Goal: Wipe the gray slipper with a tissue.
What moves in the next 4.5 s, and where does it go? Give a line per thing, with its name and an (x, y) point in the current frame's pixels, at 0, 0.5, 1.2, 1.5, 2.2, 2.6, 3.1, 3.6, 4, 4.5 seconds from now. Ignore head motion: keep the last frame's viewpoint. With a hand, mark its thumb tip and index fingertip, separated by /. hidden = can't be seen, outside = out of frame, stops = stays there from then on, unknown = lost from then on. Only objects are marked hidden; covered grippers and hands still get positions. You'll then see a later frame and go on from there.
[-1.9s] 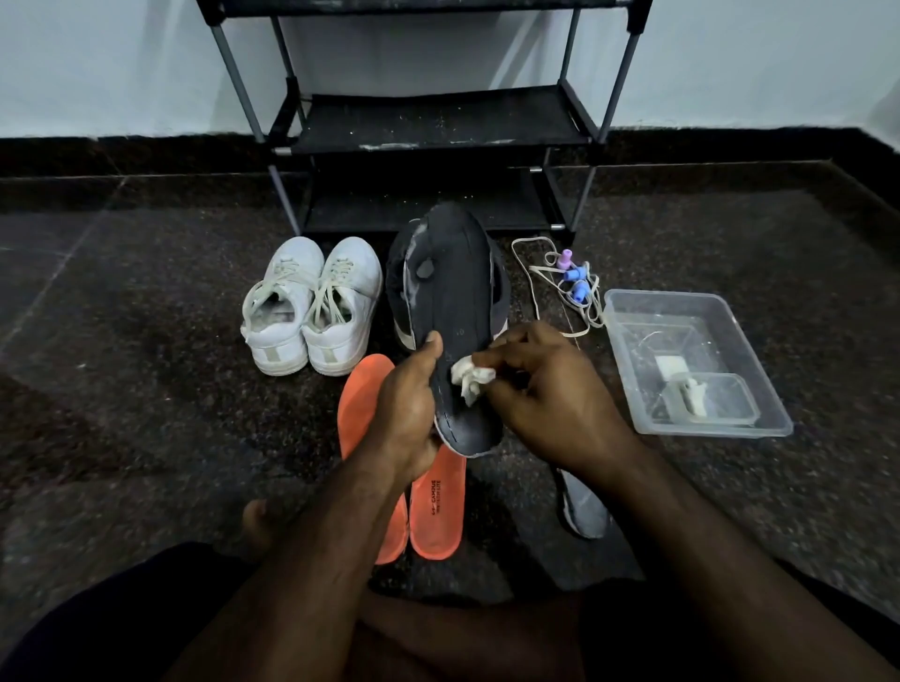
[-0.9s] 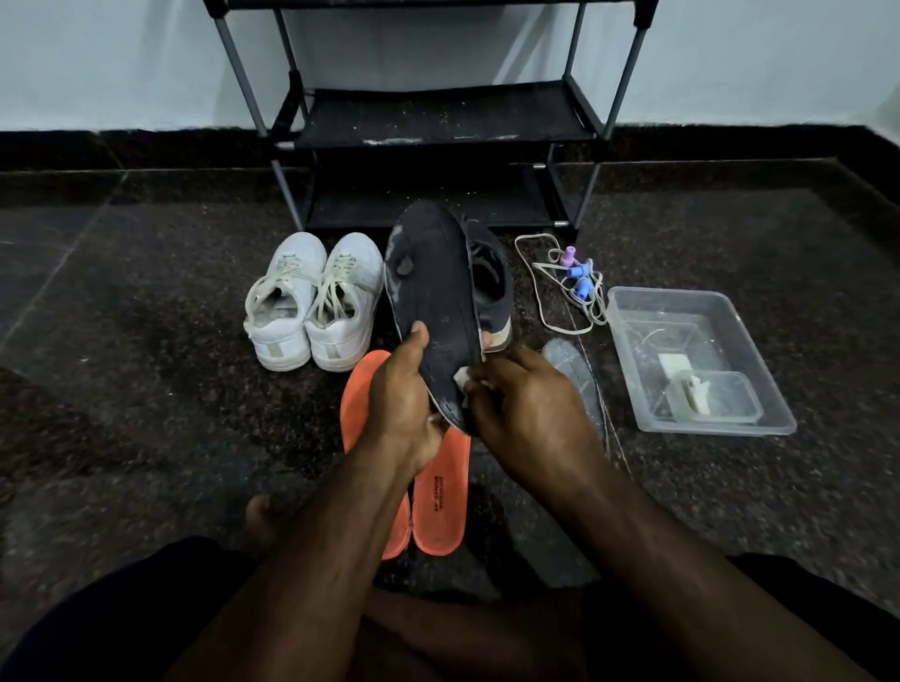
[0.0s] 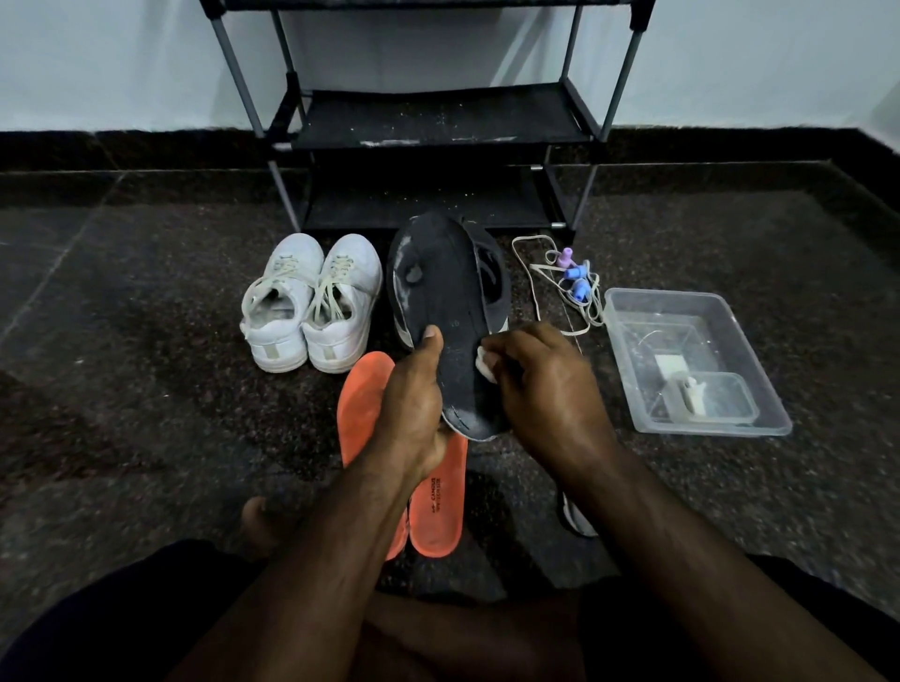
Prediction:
black insole: (451, 323) (436, 318) (446, 318) (445, 319) (424, 312) (413, 312) (404, 314) (429, 326) (433, 321) (438, 314)
crumpled white tissue: (484, 361) (468, 368) (444, 379) (449, 382) (496, 348) (448, 376) (453, 389) (439, 392) (450, 406) (474, 376)
left hand: (435, 334)/(474, 345) (423, 330)/(459, 336) (433, 334)/(466, 369) (429, 329)/(470, 349) (405, 319)/(439, 321) (393, 323)/(433, 322) (388, 319)/(427, 317) (418, 328)/(479, 359) (426, 328)/(476, 375) (424, 327)/(482, 347)
right hand: (489, 354)/(484, 343) (480, 405)/(458, 386) (453, 384)/(441, 375) (463, 393)/(452, 383) (508, 340)/(496, 309) (456, 390)/(449, 383) (469, 401)/(453, 392) (457, 395)/(445, 380) (464, 409)/(449, 396) (495, 388)/(482, 371)

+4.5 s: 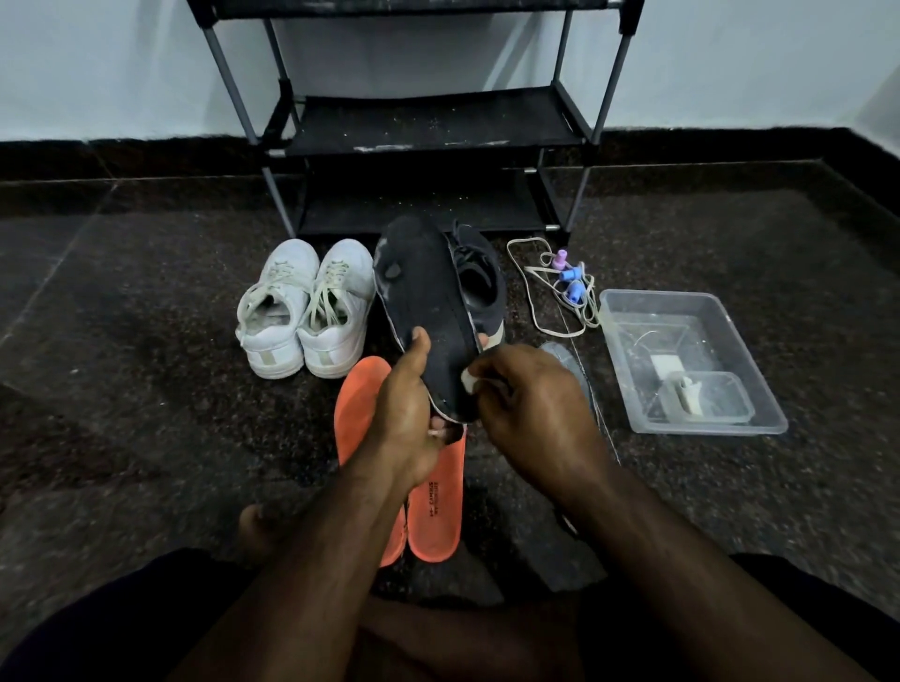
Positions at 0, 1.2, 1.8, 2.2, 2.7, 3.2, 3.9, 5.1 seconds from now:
black insole: (432, 318) (429, 312) (424, 318) (421, 320) (422, 324) (428, 322) (433, 322) (457, 332)
crumpled white tissue: (468, 380) (450, 395) (466, 391) (452, 401) (454, 391) (460, 386) (469, 380) (474, 369)
left hand: (418, 331)/(477, 350) (417, 331)/(455, 339) (408, 331)/(452, 326) (412, 333)/(455, 332) (412, 338)/(458, 337) (422, 340)/(463, 352) (434, 344)/(466, 344) (455, 356)/(485, 359)
right hand: (490, 391)/(476, 374) (471, 407)/(453, 398) (485, 396)/(466, 381) (467, 409)/(453, 400) (473, 398)/(460, 389) (450, 415)/(437, 401) (485, 386)/(480, 380) (479, 372)/(483, 366)

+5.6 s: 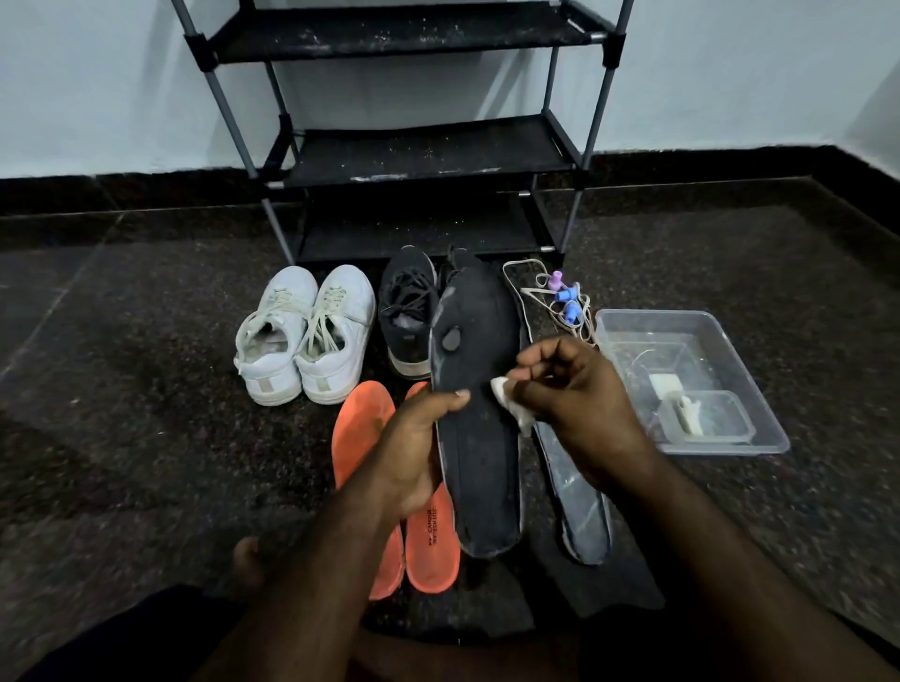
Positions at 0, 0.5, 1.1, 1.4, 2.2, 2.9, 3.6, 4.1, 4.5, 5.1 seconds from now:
black insole: (478, 405) (459, 457) (452, 464) (487, 456) (444, 450) (532, 471) (547, 476) (537, 543) stops
gray insole: (574, 485) (574, 485) (574, 485) (574, 485) (574, 485) (574, 485) (574, 485) (574, 485) (574, 485) (644, 454)
crumpled white tissue: (510, 399) (444, 369) (453, 357) (465, 355) (493, 328) (579, 399) (573, 399) (570, 404) (577, 401) (581, 396)
left hand: (473, 403)/(486, 388) (484, 414)/(493, 379) (481, 430)/(489, 373) (479, 417)/(457, 389) (471, 423)/(465, 353) (478, 444)/(476, 414) (499, 494)/(475, 423) (503, 526)/(486, 460) (536, 466)/(530, 451) (561, 456)/(553, 448)
right hand: (507, 387)/(521, 366) (451, 365)/(451, 355) (459, 354)/(465, 344) (468, 349)/(470, 340) (494, 316)/(502, 294) (584, 397)/(584, 374) (576, 397)/(573, 378) (575, 402)/(569, 384) (581, 400)/(577, 382) (589, 395)/(583, 377)

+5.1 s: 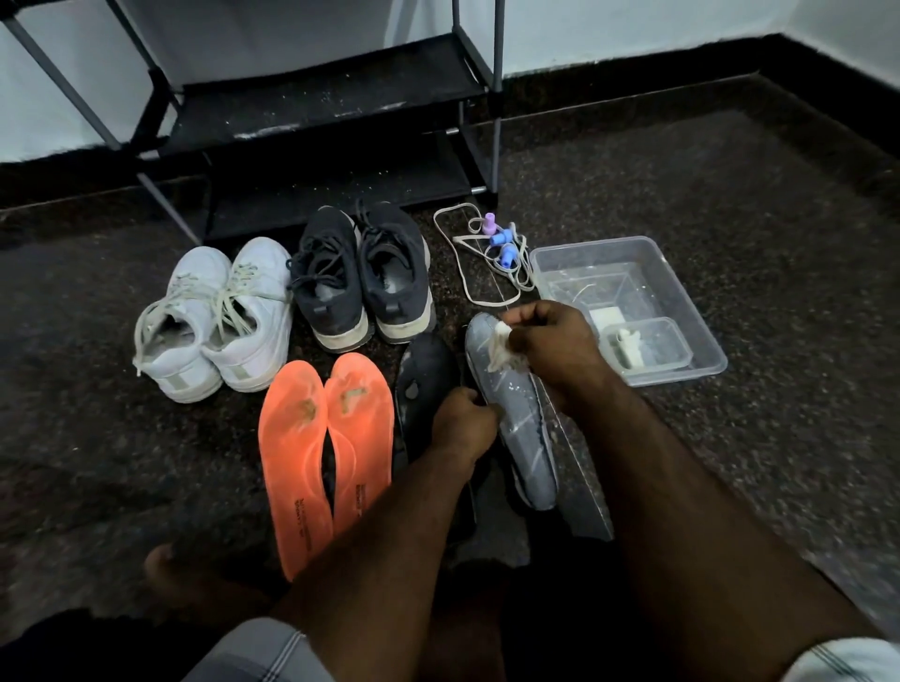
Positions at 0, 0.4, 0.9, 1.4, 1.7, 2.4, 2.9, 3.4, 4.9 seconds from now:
gray insole: (516, 412) (442, 395) (365, 427) (372, 452) (382, 456) (405, 462) (394, 466) (408, 468) (413, 473)
crumpled white tissue: (502, 347) (478, 349) (409, 399) (413, 423) (415, 427) (384, 335) (369, 347) (405, 322) (383, 338)
left hand: (498, 410)/(491, 402) (416, 404)/(425, 385) (350, 334)/(397, 352) (343, 341)/(411, 356) (349, 342)/(413, 354) (372, 359)/(422, 349) (369, 364)/(406, 356) (374, 368)/(422, 356) (369, 353)/(412, 358)
right hand: (509, 344)/(502, 327) (483, 343)/(476, 319) (410, 386)/(403, 360) (401, 408)/(396, 387) (407, 410)/(399, 390) (412, 345)/(385, 333) (376, 366)/(377, 362) (426, 328)/(411, 321) (401, 344)/(382, 326)

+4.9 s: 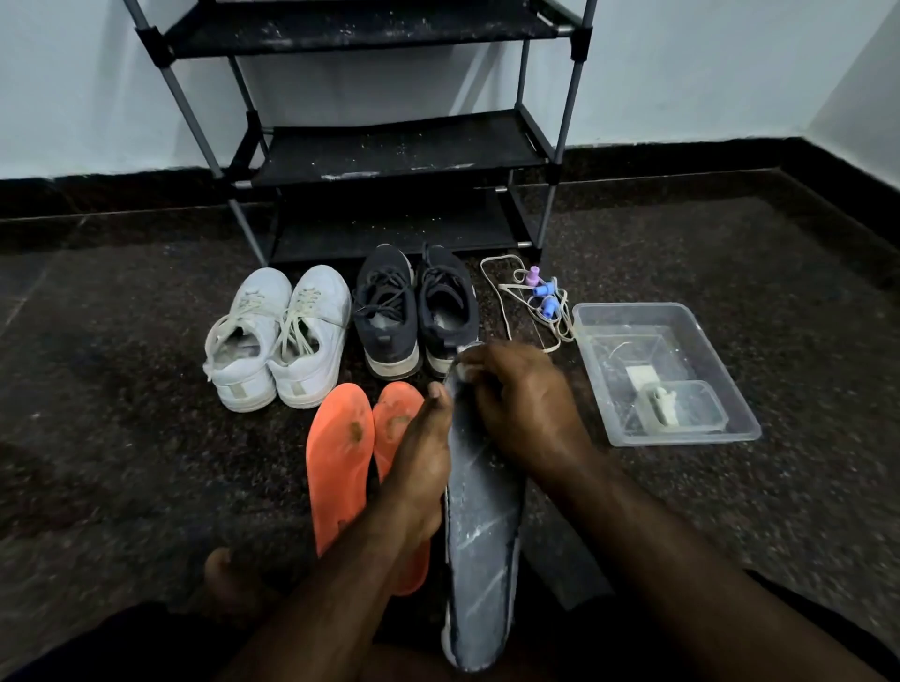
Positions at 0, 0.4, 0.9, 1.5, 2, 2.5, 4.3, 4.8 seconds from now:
gray insole: (484, 501) (480, 501) (484, 505) (489, 509) (476, 492) (479, 468) (459, 458) (433, 459)
crumpled white tissue: (461, 371) (455, 381) (474, 365) (491, 359) (456, 381) (486, 335) (452, 363) (417, 372)
left hand: (443, 384)/(475, 393) (437, 382)/(475, 385) (446, 378)/(474, 383) (436, 370)/(466, 374) (428, 370)/(464, 374) (432, 371)/(469, 373) (431, 362)/(451, 371) (402, 342)/(441, 363)
right hand: (477, 378)/(461, 360) (464, 386)/(453, 369) (482, 369)/(474, 357) (498, 362)/(491, 349) (464, 389)/(454, 374) (482, 339)/(491, 326) (465, 383)/(448, 361) (428, 393)/(406, 376)

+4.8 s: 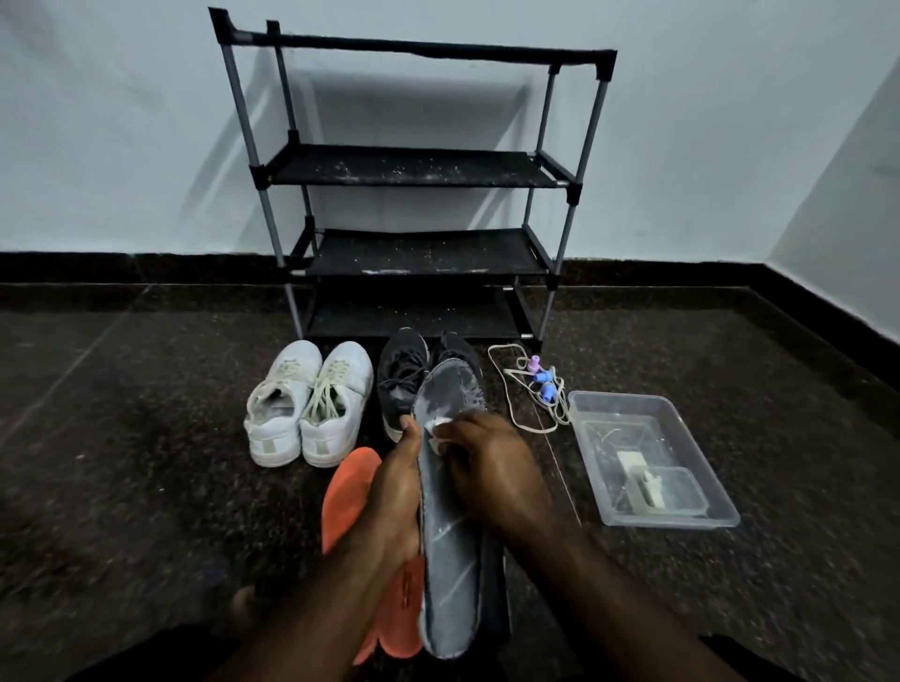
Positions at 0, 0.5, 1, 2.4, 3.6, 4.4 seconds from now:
gray insole: (447, 509) (440, 488) (447, 492) (457, 487) (462, 518) (463, 505)
crumpled white tissue: (440, 433) (428, 409) (442, 403) (483, 427) (453, 451) (489, 439)
left hand: (430, 407)/(458, 428) (403, 394)/(448, 408) (419, 400)/(446, 417) (412, 406)/(453, 421) (433, 430)/(467, 451) (429, 412)/(461, 428)
right hand: (447, 451)/(431, 435) (437, 426)/(428, 413) (456, 418)/(439, 402) (487, 420)/(485, 408) (465, 459)/(450, 443) (484, 434)/(493, 412)

